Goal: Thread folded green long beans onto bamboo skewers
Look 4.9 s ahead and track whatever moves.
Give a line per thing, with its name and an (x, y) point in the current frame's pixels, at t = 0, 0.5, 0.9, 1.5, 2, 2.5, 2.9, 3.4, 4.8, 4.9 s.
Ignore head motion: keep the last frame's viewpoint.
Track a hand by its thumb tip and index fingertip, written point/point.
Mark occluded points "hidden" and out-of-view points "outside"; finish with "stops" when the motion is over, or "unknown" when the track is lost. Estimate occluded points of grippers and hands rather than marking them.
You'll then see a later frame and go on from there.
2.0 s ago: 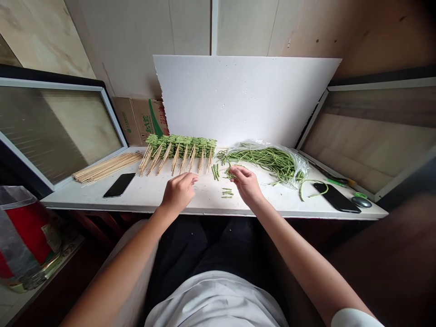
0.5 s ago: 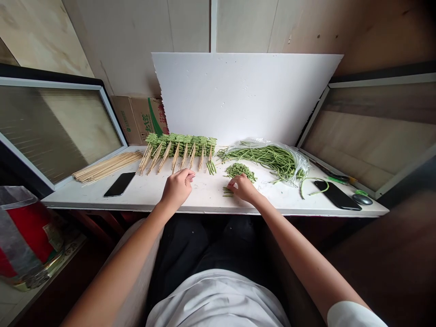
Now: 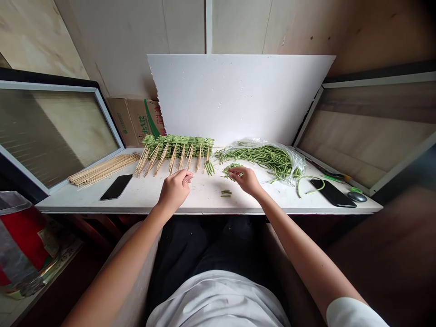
short green bean piece: (230, 170) (239, 161) (238, 162) (237, 161) (232, 163) (229, 162) (220, 173) (211, 167) (217, 167) (217, 167)
short green bean piece: (225, 191) (225, 191) (225, 191) (225, 191) (225, 191) (225, 191) (225, 191) (225, 191) (238, 161) (238, 161)
right hand: (227, 174)/(229, 172) (241, 158)/(237, 159) (239, 158)/(236, 159) (238, 159)/(235, 161) (237, 160)/(235, 161) (236, 161)/(233, 162) (221, 172)/(221, 175) (223, 189)/(226, 188) (240, 160)/(235, 161) (239, 160)/(235, 161)

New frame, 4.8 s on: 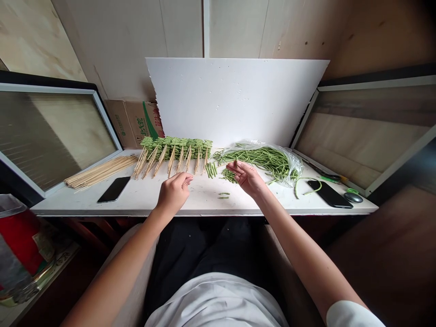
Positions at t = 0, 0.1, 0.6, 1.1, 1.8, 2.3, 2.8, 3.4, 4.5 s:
short green bean piece: (236, 163) (236, 164) (235, 164) (232, 166) (225, 170) (219, 177) (212, 170) (214, 170) (216, 171)
short green bean piece: (224, 193) (224, 193) (224, 193) (224, 193) (224, 193) (224, 193) (224, 193) (232, 169) (234, 165)
right hand: (237, 163)/(233, 163) (237, 163)/(232, 163) (237, 163)/(234, 165) (235, 165)/(232, 166) (226, 171)/(225, 173) (220, 175)/(221, 179) (224, 194)/(225, 194) (234, 168)/(231, 171) (235, 165)/(233, 167)

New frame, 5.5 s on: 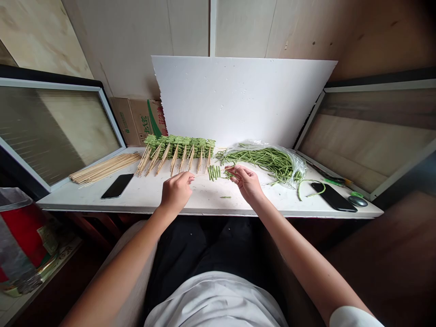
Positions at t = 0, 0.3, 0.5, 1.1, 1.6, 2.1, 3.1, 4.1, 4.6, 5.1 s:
short green bean piece: (230, 167) (225, 173) (225, 172) (224, 171) (235, 164) (235, 163) (235, 167) (232, 169) (224, 174) (219, 170)
right hand: (235, 165)/(233, 167) (226, 171)/(227, 174) (227, 171)/(227, 171) (226, 172)/(225, 172) (239, 163)/(234, 164) (239, 162)/(234, 162) (236, 164)/(235, 169) (233, 166)/(233, 171) (225, 173)/(224, 176) (223, 184)/(222, 182)

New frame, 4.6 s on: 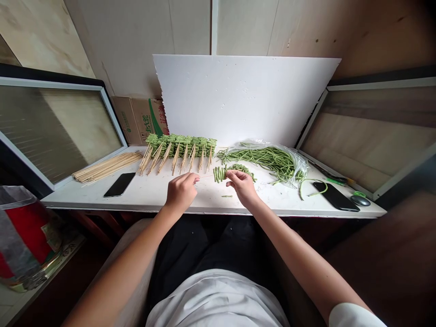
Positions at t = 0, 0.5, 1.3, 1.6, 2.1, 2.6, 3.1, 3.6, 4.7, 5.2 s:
short green bean piece: (226, 173) (221, 169) (218, 166) (220, 166) (221, 167) (222, 168) (221, 167) (222, 168) hidden hidden
short green bean piece: (227, 196) (227, 196) (236, 167) (239, 163) (240, 163) (240, 163) (237, 163) (238, 163) (228, 170) (230, 167)
right hand: (227, 172)/(226, 175) (225, 183)/(223, 181) (236, 170)/(235, 169) (243, 162)/(238, 162) (241, 163)/(236, 163) (241, 164)/(237, 163) (240, 163)/(236, 164) (239, 162)/(238, 165) (230, 168)/(229, 171) (235, 165)/(229, 168)

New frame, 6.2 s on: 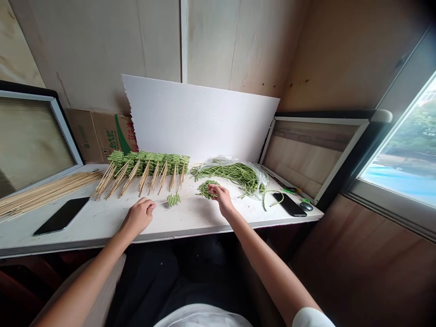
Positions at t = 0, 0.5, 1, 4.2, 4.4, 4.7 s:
whole green long bean: hidden hidden hidden hidden (237, 159) (232, 151)
right hand: (213, 186)/(208, 186) (215, 187)/(213, 187) (247, 175)/(241, 171) unknown

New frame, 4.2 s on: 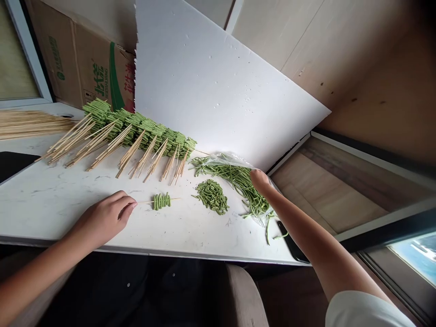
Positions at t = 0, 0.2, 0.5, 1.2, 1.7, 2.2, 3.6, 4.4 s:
whole green long bean: hidden (252, 167) (253, 157) (294, 118) (255, 138) (187, 194) (151, 230) (138, 234)
left hand: (134, 204)/(134, 208) (133, 205)/(134, 207) (133, 204)/(134, 208) (132, 202)/(135, 205) (125, 202)/(128, 200) (147, 238)/(159, 210) (167, 250)/(170, 231) (162, 238)/(169, 228)

